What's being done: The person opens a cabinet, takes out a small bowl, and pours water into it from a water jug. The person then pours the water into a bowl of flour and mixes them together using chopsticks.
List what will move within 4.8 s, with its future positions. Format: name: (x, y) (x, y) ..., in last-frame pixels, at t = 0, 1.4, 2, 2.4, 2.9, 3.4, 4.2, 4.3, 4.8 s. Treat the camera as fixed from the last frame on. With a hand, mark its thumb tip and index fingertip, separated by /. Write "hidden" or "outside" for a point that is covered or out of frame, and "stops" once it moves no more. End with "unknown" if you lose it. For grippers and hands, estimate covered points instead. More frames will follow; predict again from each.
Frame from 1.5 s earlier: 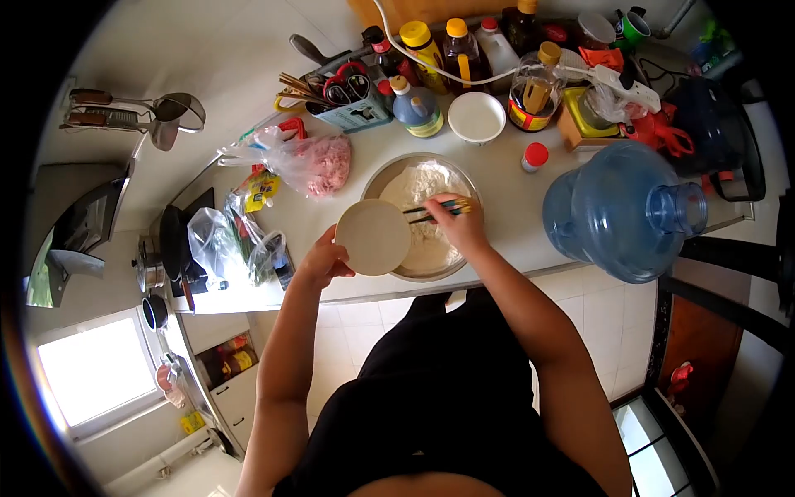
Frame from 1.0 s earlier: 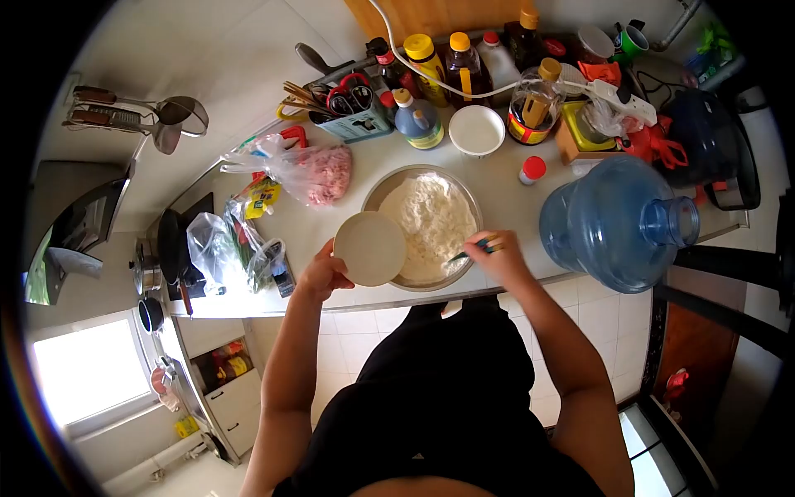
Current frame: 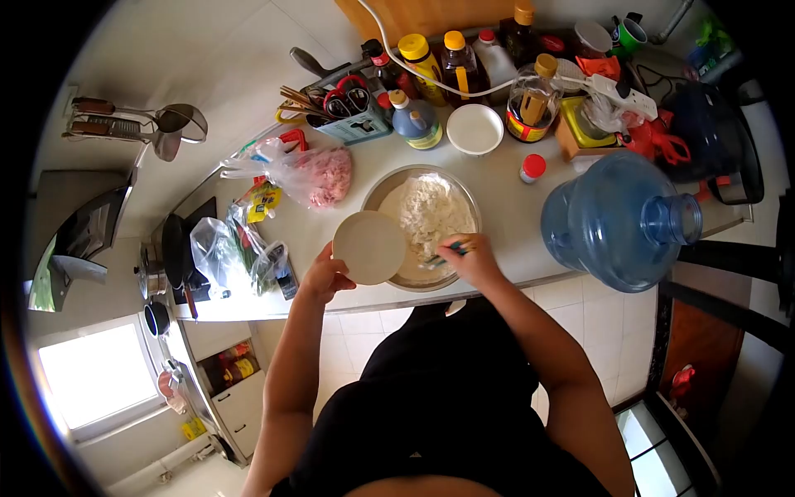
small white bowl: (369, 247) (361, 213) (378, 203) (377, 212) (387, 217) (396, 213) (372, 226) (370, 228) (364, 221)
pair of teal chopsticks: (447, 253) (456, 204) (477, 210) (471, 242) (470, 255) (471, 254) (447, 218) (430, 221) (429, 222)
left hand: (349, 268)/(354, 242) (336, 231)/(347, 213) (352, 214)/(362, 205) (351, 228)/(361, 214) (363, 234)/(367, 211) (370, 231)/(370, 207) (351, 250)/(345, 224) (349, 252)/(344, 226) (344, 246)/(341, 220)
right hand: (439, 246)/(442, 246) (449, 197)/(450, 199) (470, 204)/(471, 203) (465, 240)/(467, 237) (464, 253)/(465, 251) (466, 251)/(468, 249) (437, 213)/(439, 211) (425, 216)/(427, 214) (425, 217)/(425, 217)

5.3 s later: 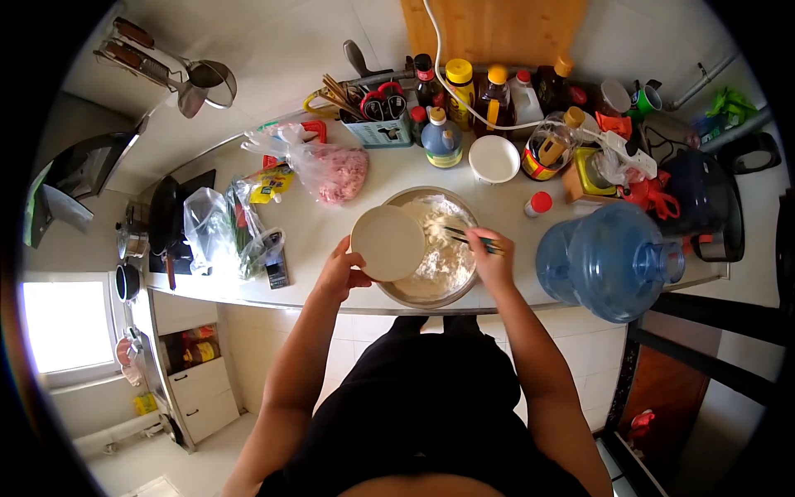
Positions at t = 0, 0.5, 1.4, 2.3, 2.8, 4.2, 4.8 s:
small white bowl: (388, 244) (383, 262) (385, 259) (377, 252) (368, 241) (368, 250) (371, 259)
pair of teal chopsticks: (472, 239) (467, 241) (480, 251) (486, 236) (486, 245) (451, 247) (480, 262)
left hand: (364, 261)/(365, 234) (360, 282)/(366, 255) (360, 278)/(365, 250) (354, 271)/(359, 244) (345, 261)/(353, 234) (346, 269)/(353, 242) (345, 272)/(346, 239)
right hand: (472, 234)/(472, 233) (470, 231)/(468, 231) (484, 235)/(482, 236) (483, 223)/(482, 225) (480, 238)/(480, 237) (440, 245)/(442, 241) (471, 260)/(472, 259)

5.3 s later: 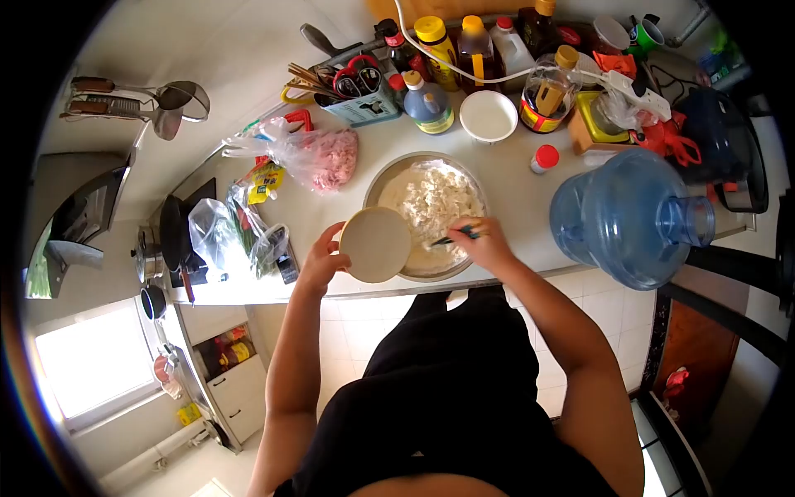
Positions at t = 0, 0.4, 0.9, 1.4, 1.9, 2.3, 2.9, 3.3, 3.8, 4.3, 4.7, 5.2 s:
small white bowl: (375, 245) (370, 239) (364, 224) (363, 199) (378, 186) (373, 190) (364, 221) (353, 232) (329, 235) (321, 237) stops
pair of teal chopsticks: (455, 236) (436, 239) (461, 226) (445, 220) (450, 204) (486, 200) (463, 216) (424, 233) (423, 252) (441, 249) (439, 252) (433, 249)
left hand: (348, 260)/(346, 225) (343, 258)/(342, 226) (338, 246)/(341, 217) (335, 216)/(349, 202) (349, 199)/(357, 188) (347, 208)/(354, 190) (344, 245)/(351, 217) (340, 261)/(345, 231) (327, 267)/(327, 241) (321, 261)/(322, 247) (323, 261)/(324, 247) (352, 260)/(359, 259)
right hand: (450, 231)/(452, 228) (426, 241)/(429, 239) (455, 219)/(457, 219) (439, 220)/(440, 217) (444, 201)/(445, 199) (479, 193)/(480, 191) (457, 213)/(459, 209) (422, 233)/(420, 229) (422, 264)/(416, 250) (440, 249)/(435, 237) (425, 254)/(445, 256) (440, 254)/(448, 252)

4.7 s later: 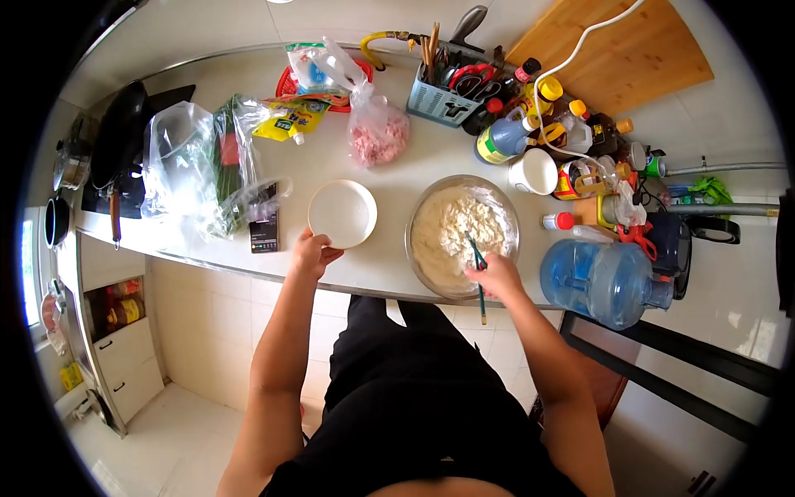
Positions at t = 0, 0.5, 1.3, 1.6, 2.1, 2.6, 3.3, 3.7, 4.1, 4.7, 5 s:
pair of teal chopsticks: (479, 271) (479, 267) (504, 258) (502, 244) (505, 273) (484, 282) (504, 280) (497, 276) (510, 282) (496, 246) (486, 261)
left hand: (329, 241)/(328, 224) (380, 252)/(382, 253) (405, 230)/(406, 237) stops
right hand: (468, 269)/(481, 275) (488, 274)/(492, 274) (500, 257)/(507, 268) (490, 242)/(497, 250) (500, 273)/(506, 280) (481, 278)/(488, 284) (497, 277)/(503, 282) (495, 271)/(497, 277) (506, 281)/(506, 287) (483, 249)/(491, 256) (472, 260)/(481, 267)

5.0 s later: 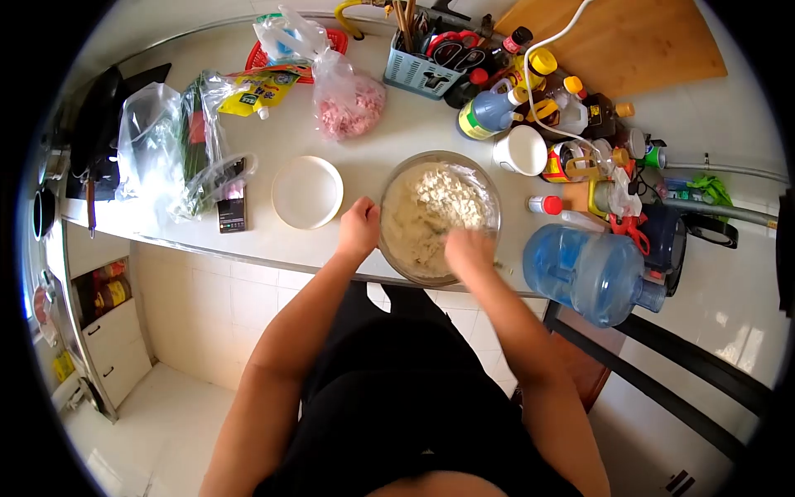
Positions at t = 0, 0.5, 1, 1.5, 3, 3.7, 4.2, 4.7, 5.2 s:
pair of teal chopsticks: (462, 245) (483, 231) (492, 262) (468, 254) (493, 254) (465, 224) (489, 232) (418, 181) (509, 207)
right hand: (446, 243)/(456, 251) (470, 230)/(478, 239) (483, 255)/(492, 267) (459, 249)/(468, 262) (482, 251)/(489, 263) (453, 217)/(463, 232) (475, 226)/(485, 237) (415, 187)/(419, 190) (496, 205)/(511, 209)

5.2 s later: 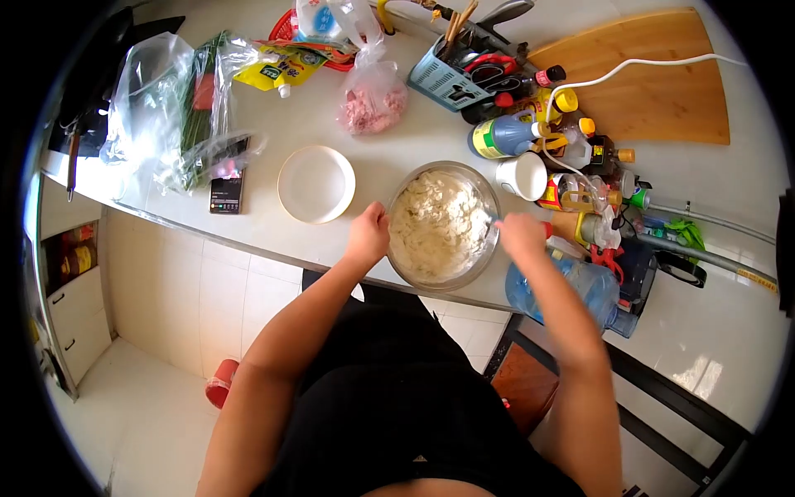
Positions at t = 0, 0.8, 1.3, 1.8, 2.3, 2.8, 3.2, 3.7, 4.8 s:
pair of teal chopsticks: (509, 229) (496, 254) (490, 263) (464, 269) (454, 249) (465, 248) (499, 276) (460, 273) (444, 261)
left hand: (386, 215)/(383, 220) (385, 216)/(381, 218) (384, 218)/(380, 222) (384, 218)/(381, 222) (384, 218)/(378, 223) (384, 221)/(379, 225) (386, 221)/(381, 225) (428, 261)/(420, 262) (407, 279)/(414, 280)
right hand: (498, 225)/(510, 229) (486, 246)/(495, 256) (478, 248)/(487, 261) (453, 262)/(465, 276) (440, 242)/(451, 257) (448, 239)/(459, 254) (488, 264)/(496, 281) (455, 264)/(448, 278) (464, 267)/(463, 269)

